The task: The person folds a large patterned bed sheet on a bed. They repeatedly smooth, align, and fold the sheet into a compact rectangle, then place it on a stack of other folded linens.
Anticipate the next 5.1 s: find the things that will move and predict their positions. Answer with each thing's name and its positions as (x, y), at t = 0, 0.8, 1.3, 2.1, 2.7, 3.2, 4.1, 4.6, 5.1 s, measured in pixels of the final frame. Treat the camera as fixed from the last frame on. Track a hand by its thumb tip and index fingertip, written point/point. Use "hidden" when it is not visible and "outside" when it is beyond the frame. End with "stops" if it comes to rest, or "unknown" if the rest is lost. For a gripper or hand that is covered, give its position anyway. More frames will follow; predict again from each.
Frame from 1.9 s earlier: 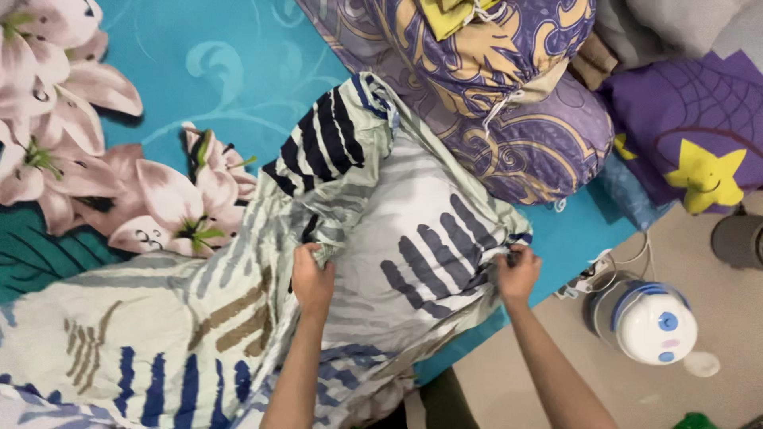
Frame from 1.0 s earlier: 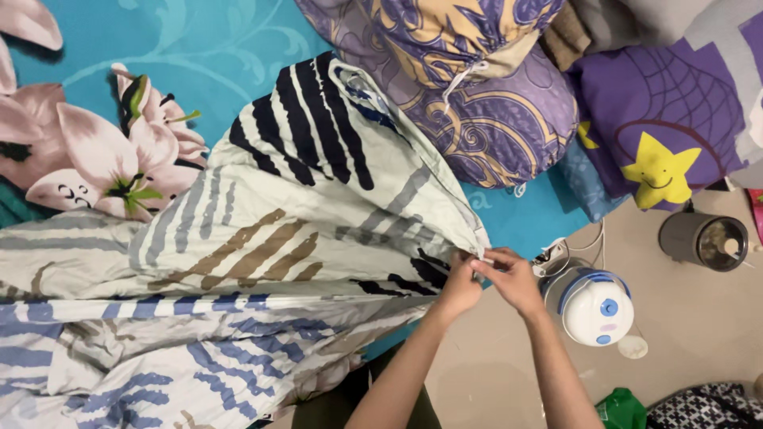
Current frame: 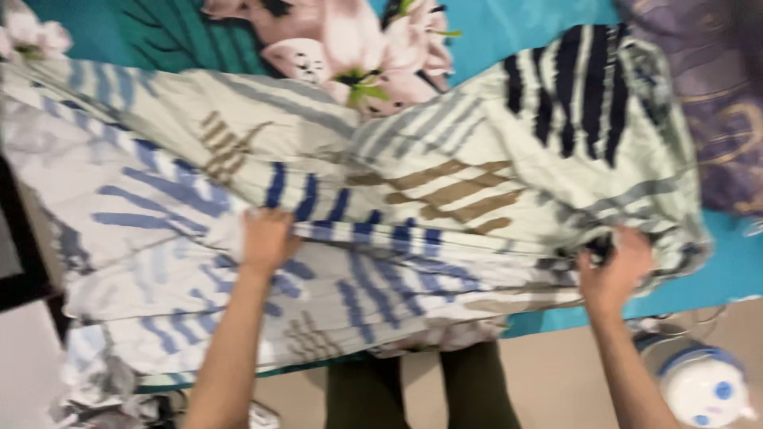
pale green bed sheet with blue, black and brown stripes: (340, 209) (244, 215) (236, 213) (305, 264) (315, 268) (243, 307) (118, 353) (192, 338) (236, 298)
left hand: (295, 241)/(288, 224) (207, 217)/(212, 200) (55, 161)/(51, 154) (79, 390)/(86, 379) (153, 370)/(149, 356) (161, 372)/(161, 352) outside (58, 385)/(67, 379) (191, 361)/(207, 364)
right hand: (586, 253)/(617, 228) (258, 242)/(256, 232) (284, 238)/(284, 227) (403, 341)/(406, 330) outside/(350, 412) (165, 375)/(170, 371) (167, 424)/outside (204, 414)/(210, 411) outside/(237, 424)

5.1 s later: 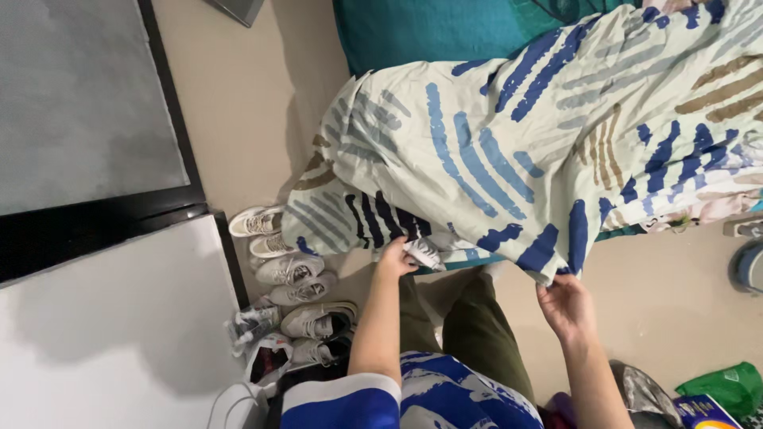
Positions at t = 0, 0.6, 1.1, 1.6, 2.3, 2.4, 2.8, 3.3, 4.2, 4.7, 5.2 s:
pale green bed sheet with blue, black and brown stripes: (554, 143) (550, 148) (568, 142) (571, 143) (594, 137) (611, 128) (562, 129) (559, 137) (557, 139) (596, 112) (731, 87)
left hand: (407, 231)/(419, 237) (238, 300)/(230, 289) (405, 243)/(422, 253) (428, 214)/(421, 196) (383, 131)/(387, 126) (375, 113)/(374, 95) (376, 228)/(367, 224) (377, 237)/(385, 235) (378, 240)/(385, 240) (392, 234)/(398, 225) (313, 134)/(311, 127)
right hand: (557, 275)/(555, 262) (519, 268)/(515, 263) (487, 259)/(483, 247) (501, 232)/(499, 229) (612, 133)/(612, 135) (676, 99)/(695, 92) (574, 210)/(584, 208) (589, 207)/(580, 210) (560, 228)/(554, 230) (586, 218)/(583, 215) (690, 165)/(680, 172)

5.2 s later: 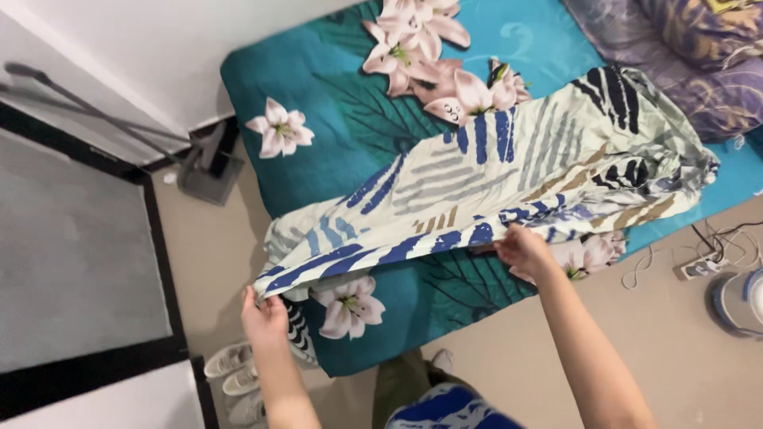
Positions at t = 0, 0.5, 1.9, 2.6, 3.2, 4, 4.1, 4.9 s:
pale green bed sheet with blue, black and brown stripes: (489, 185) (487, 169) (501, 168) (489, 164) (399, 1) (461, 161) (466, 164) (462, 187)
left hand: (249, 290)/(248, 285) (254, 282)/(252, 274) (316, 313)/(327, 296) (270, 281)/(274, 275) outside (321, 321)/(315, 316) (331, 329)/(326, 324) (429, 314)/(420, 300)
right hand: (507, 230)/(504, 236) (483, 228)/(477, 228) (564, 194)/(565, 200) (541, 186)/(544, 185) outside (553, 222)/(548, 216) (549, 232)/(544, 226) (533, 284)/(526, 274)

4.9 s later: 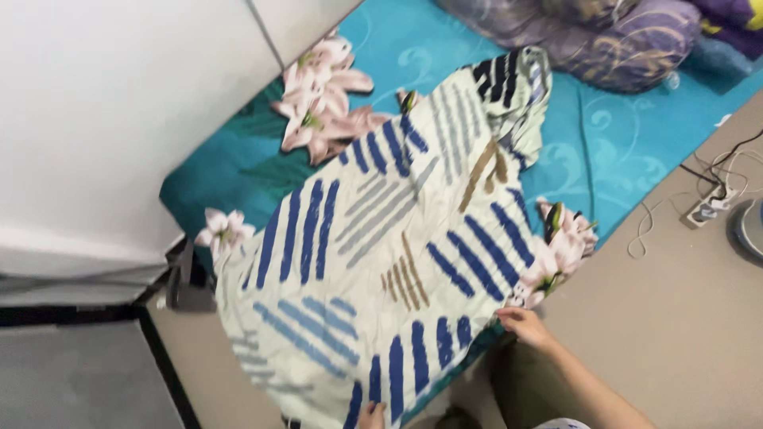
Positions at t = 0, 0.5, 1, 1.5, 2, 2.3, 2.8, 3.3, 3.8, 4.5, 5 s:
pale green bed sheet with blue, black and brown stripes: (387, 244) (399, 176) (436, 152) (431, 152) (446, 138) (436, 151) (453, 141) (498, 113) (496, 113) (524, 113) (516, 146)
left hand: (396, 389)/(385, 375) (505, 210)/(499, 215) (521, 147)/(510, 127) (497, 142)/(499, 130) (527, 134)/(519, 103) (504, 139)/(496, 125) (523, 129)/(517, 132) (658, 113)/(643, 110) (614, 100)/(614, 83) (681, 150)/(668, 133) (599, 228)/(598, 245)
right hand: (498, 316)/(491, 306) (575, 204)/(566, 203) (546, 152)/(537, 143) (558, 166)/(553, 158) (566, 162)/(576, 146) (547, 171)/(540, 159) (596, 176)/(575, 172) (653, 174)/(645, 172) (624, 186)/(631, 174) (662, 165)/(659, 162) (753, 149)/(735, 137)

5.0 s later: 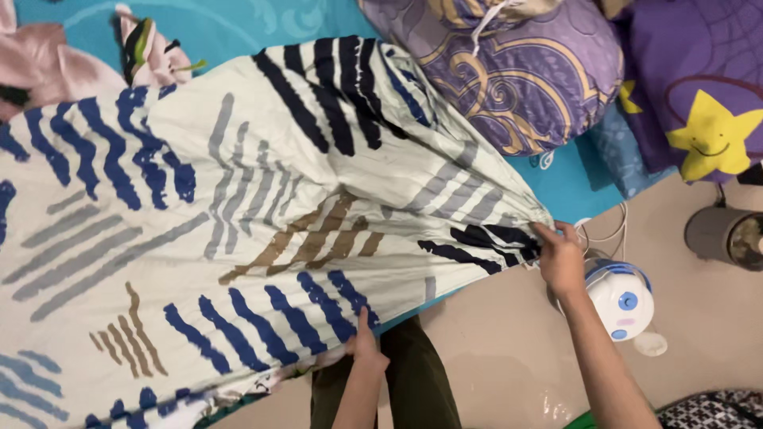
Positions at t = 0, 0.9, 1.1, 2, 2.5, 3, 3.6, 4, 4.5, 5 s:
pale green bed sheet with blue, black and brown stripes: (221, 232) (222, 219) (220, 210) (320, 203) (273, 222) (201, 267) (193, 270) (184, 278) (165, 288) (175, 282)
left hand: (361, 308)/(363, 320) (413, 78)/(407, 67) (393, 65)/(390, 53) outside outside outside outside (5, 298)/outside outside (4, 340)/outside
right hand: (549, 243)/(536, 223) (511, 260)/(511, 236) (512, 255)/(510, 231) (634, 230)/(660, 208) (592, 235)/(612, 211) (501, 268)/(499, 252) (212, 404)/(191, 391) (205, 414)/(182, 403) outside outside

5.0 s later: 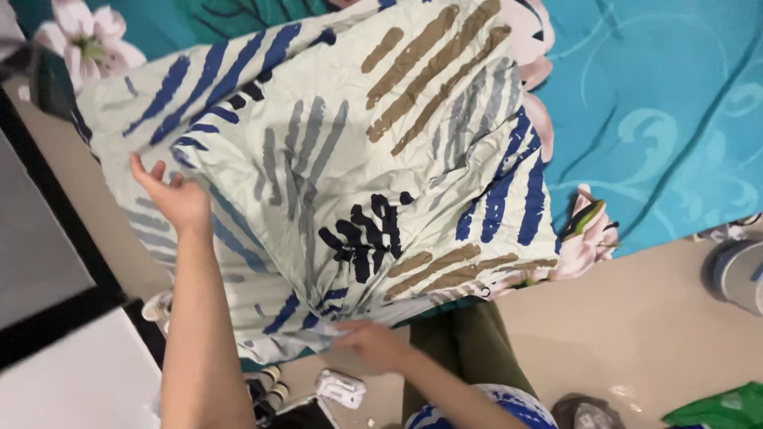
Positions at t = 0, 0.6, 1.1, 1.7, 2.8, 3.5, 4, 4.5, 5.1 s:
pale green bed sheet with blue, black and brown stripes: (328, 179) (328, 179) (331, 165) (355, 124) (348, 103) (383, 108) (393, 151) (441, 170) (534, 153)
left hand: (188, 185)/(137, 158) (532, 252)/(530, 257) (532, 230)/(524, 229) (574, 213)/(574, 226) outside outside outside outside unknown
right hand: (355, 349)/(331, 346) (532, 110)/(551, 68) (490, 23)/outside outside (558, 186)/(562, 178) (605, 221)/(612, 185) (756, 340)/(757, 279) outside outside

